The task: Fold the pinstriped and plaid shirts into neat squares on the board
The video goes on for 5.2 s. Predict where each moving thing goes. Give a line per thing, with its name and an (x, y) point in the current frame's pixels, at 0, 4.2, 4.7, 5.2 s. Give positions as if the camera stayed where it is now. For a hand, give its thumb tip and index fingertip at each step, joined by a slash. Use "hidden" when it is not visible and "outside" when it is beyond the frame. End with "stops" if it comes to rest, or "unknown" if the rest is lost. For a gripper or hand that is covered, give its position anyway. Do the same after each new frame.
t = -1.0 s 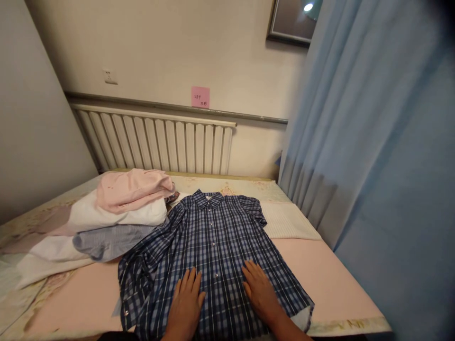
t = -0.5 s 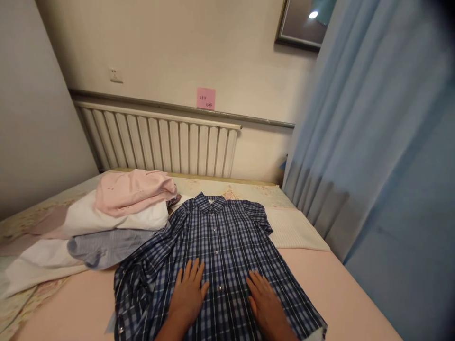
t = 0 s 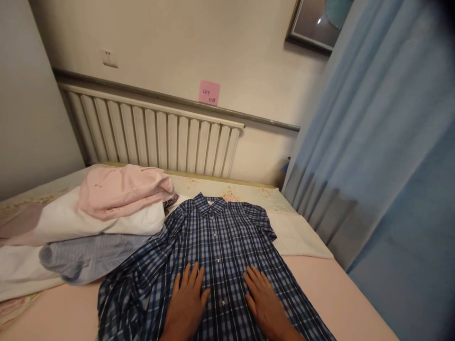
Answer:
navy plaid shirt: (218, 268) (211, 253) stops
right hand: (249, 294)/(243, 274) (197, 199)/(195, 200) (182, 201)/(180, 202) (187, 216)/(182, 210)

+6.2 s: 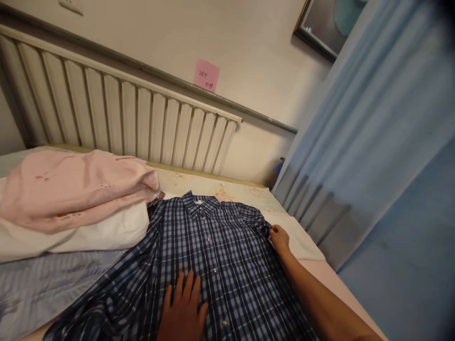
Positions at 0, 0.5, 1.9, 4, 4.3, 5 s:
navy plaid shirt: (212, 271) (212, 271) (212, 271) (206, 266) (210, 265) (210, 282)
right hand: (270, 229)/(268, 231) (277, 212)/(274, 211) (262, 222)/(258, 223) (239, 202)/(239, 200) (258, 232)/(253, 227) (263, 287)/(256, 270)

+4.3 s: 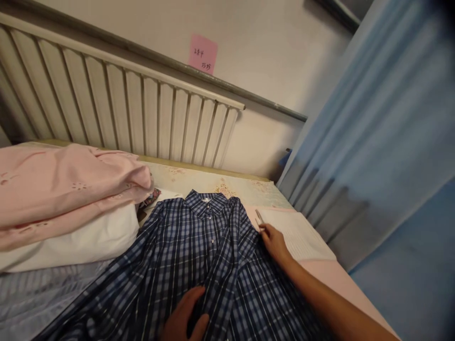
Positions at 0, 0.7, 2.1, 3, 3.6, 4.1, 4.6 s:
navy plaid shirt: (210, 270) (216, 295) (207, 303) (205, 309) (204, 308) (217, 325) (215, 323)
left hand: (201, 312)/(204, 290) (208, 338)/(203, 308) outside outside outside/(109, 329) outside/(112, 329) outside/(125, 318)
right hand: (263, 232)/(257, 227) (269, 295)/(261, 275) (272, 295)/(262, 277) (272, 296)/(262, 277) (273, 295)/(263, 277) (329, 318)/(318, 298) (329, 333)/(331, 338)

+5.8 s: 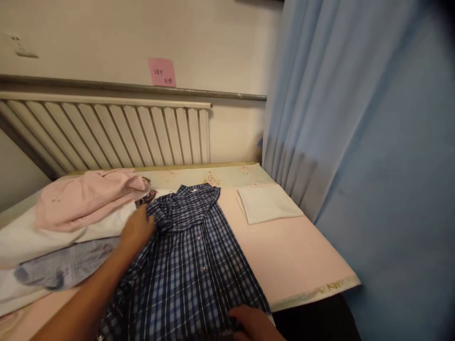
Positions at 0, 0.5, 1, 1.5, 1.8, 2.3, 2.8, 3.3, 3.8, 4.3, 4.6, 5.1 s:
right hand: (242, 335)/(229, 315) (282, 309)/(276, 308) (272, 319)/(264, 319) (280, 325)/(279, 330) (287, 339)/outside (258, 293)/(247, 282) (235, 284)/(232, 267) (215, 249)/(215, 235) (217, 246)/(218, 232) unknown

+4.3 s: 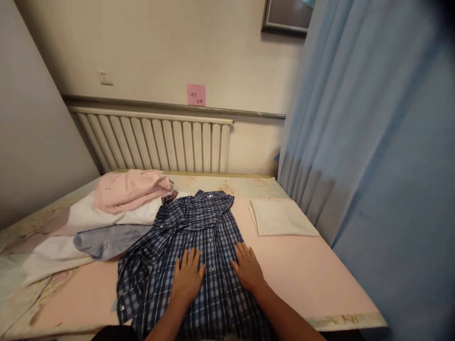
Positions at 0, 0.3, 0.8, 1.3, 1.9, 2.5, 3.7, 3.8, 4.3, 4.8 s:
left hand: (202, 266)/(198, 251) (201, 270)/(198, 255) (200, 277)/(196, 262) stops

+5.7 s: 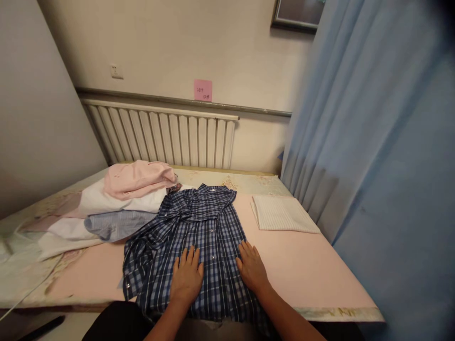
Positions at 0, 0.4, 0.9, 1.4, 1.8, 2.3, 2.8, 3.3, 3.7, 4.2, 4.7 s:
left hand: (200, 263)/(198, 250) (200, 257)/(197, 244) (199, 249)/(195, 236) (199, 256)/(194, 243) (199, 264)/(196, 249) (199, 263)/(195, 249) (199, 263)/(196, 249) (199, 264)/(196, 249) (199, 263)/(196, 249) (199, 267)/(197, 252) (209, 260)/(211, 256)

